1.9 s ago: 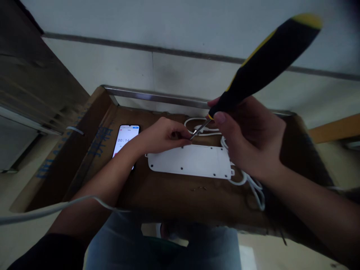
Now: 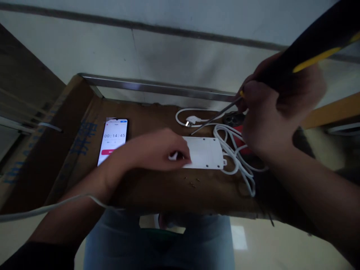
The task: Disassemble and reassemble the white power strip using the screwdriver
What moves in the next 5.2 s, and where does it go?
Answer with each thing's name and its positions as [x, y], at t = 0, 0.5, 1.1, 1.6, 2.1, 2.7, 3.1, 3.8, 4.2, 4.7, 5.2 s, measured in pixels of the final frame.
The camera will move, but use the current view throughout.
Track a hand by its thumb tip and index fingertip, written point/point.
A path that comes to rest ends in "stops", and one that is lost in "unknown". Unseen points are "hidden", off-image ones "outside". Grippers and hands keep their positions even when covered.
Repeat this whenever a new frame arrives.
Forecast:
black and yellow screwdriver: [281, 67] [205, 103] [168, 81] [144, 72] [154, 54] [141, 63] [125, 67] [119, 63] [120, 70] [129, 60] [136, 61]
left hand: [188, 162]/[187, 165] [159, 117]/[148, 132] [151, 92]/[153, 115] [141, 79]/[150, 103] [140, 76]/[149, 104] [135, 84]/[144, 108] [126, 110]/[140, 119] [120, 112]/[140, 121] [126, 124]/[142, 125] [136, 120]/[143, 118] [141, 122]/[142, 114]
right hand: [245, 88]/[247, 83] [184, 121]/[184, 106] [145, 108]/[156, 100] [128, 114]/[135, 107] [132, 91]/[142, 90] [130, 105]/[135, 95] [130, 104]/[117, 78] [100, 81]/[98, 28] [92, 104]/[69, 24] [90, 76]/[115, 32] [83, 75]/[137, 39]

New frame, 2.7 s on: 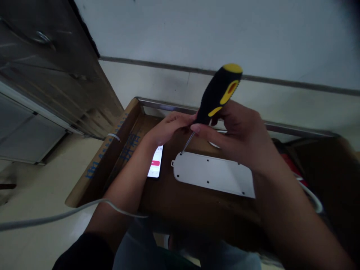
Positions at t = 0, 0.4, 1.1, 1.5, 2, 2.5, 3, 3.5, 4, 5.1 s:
black and yellow screwdriver: [210, 103] [197, 105] [205, 108] [206, 113] [209, 105] [210, 104] [212, 108] [204, 108] [204, 106] [202, 104]
left hand: [199, 116]/[194, 131] [193, 137]/[193, 141] [193, 139]/[196, 144] [193, 148]/[195, 147] [196, 144]/[194, 140] [196, 145]/[193, 137] [197, 149]/[196, 142] [196, 149]/[185, 139] [199, 153]/[194, 142] [196, 152]/[190, 137]
right hand: [194, 132]/[196, 123] [194, 131]/[189, 112] [197, 122]/[209, 93] [196, 139]/[193, 92] [191, 119]/[213, 93] [179, 114]/[219, 92] [189, 131]/[206, 78] [190, 125]/[193, 88] [190, 127]/[204, 97] [186, 122]/[201, 111]

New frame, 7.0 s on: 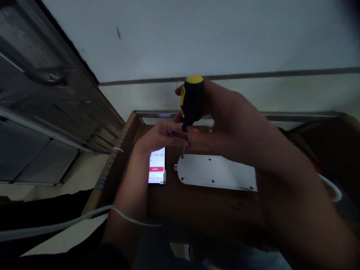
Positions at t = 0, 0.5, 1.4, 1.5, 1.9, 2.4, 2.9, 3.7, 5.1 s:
black and yellow screwdriver: [191, 107] [188, 104] [193, 101] [196, 99] [197, 96] [193, 101] [191, 105] [183, 108] [188, 109]
left hand: [190, 146]/[188, 143] [192, 150]/[187, 140] [192, 150]/[188, 141] [192, 149]/[188, 140] [192, 148]/[188, 141] [190, 142]/[187, 138] [190, 142]/[188, 139] [191, 146]/[189, 139] [192, 138]/[191, 133]

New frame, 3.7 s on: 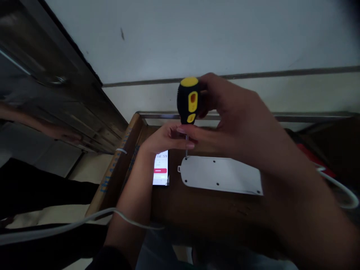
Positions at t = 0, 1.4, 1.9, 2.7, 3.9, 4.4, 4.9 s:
black and yellow screwdriver: [188, 110] [193, 111] [191, 109] [198, 115] [195, 110] [203, 105] [200, 108]
left hand: [196, 149]/[193, 141] [197, 140]/[195, 135] [192, 147]/[186, 138] [192, 150]/[193, 145] [201, 156]/[192, 144] [199, 151]/[194, 147] [197, 152]/[197, 147]
right hand: [184, 129]/[183, 100] [177, 132]/[187, 90] [173, 134]/[184, 108] [178, 137]/[177, 117] [189, 140]/[193, 127] [196, 136]/[195, 123] [192, 137]/[193, 126]

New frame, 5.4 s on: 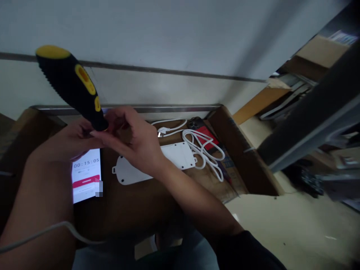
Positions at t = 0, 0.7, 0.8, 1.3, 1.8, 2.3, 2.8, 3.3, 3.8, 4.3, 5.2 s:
black and yellow screwdriver: [88, 101] [97, 100] [102, 98] [93, 102] [99, 102] [100, 98] [100, 97] [96, 96] [98, 95] [98, 93] [106, 97]
left hand: [108, 140]/[113, 132] [122, 146]/[112, 136] [119, 145]/[113, 138] [116, 149]/[107, 140] [122, 157]/[119, 151] [118, 160]/[121, 154] [120, 160]/[118, 158] [119, 159]/[119, 158] [120, 159]/[120, 158] [120, 159]/[120, 158] [118, 157]/[121, 155]
right hand: [91, 137]/[105, 121] [106, 132]/[98, 115] [109, 131]/[102, 115] [94, 147]/[102, 128] [102, 140]/[106, 142] [104, 140]/[113, 143] [104, 140]/[114, 143] [104, 140]/[109, 143] [105, 140]/[112, 143] [104, 140]/[110, 143] [103, 142]/[109, 144]

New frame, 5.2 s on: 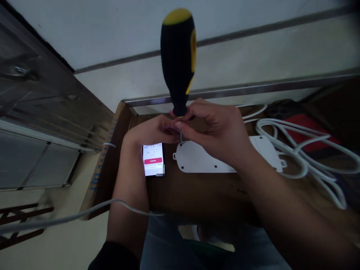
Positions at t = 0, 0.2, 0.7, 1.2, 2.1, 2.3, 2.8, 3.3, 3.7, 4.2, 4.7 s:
black and yellow screwdriver: [179, 79] [175, 82] [180, 76] [177, 78] [196, 78] [198, 78] [198, 79] [200, 78] [198, 81] [188, 82] [192, 80]
left hand: [181, 142]/[183, 141] [184, 143]/[183, 140] [189, 143]/[184, 135] [185, 139]/[176, 136] [175, 145]/[178, 143] [178, 147]/[179, 146] stops
right hand: [178, 126]/[180, 128] [178, 126]/[172, 105] [175, 125]/[177, 112] [173, 132]/[173, 105] [179, 122]/[185, 105] [179, 122]/[185, 105] [179, 120]/[184, 104] [179, 120]/[185, 104] [179, 120]/[185, 104] [176, 125]/[171, 108] [179, 120]/[176, 104]

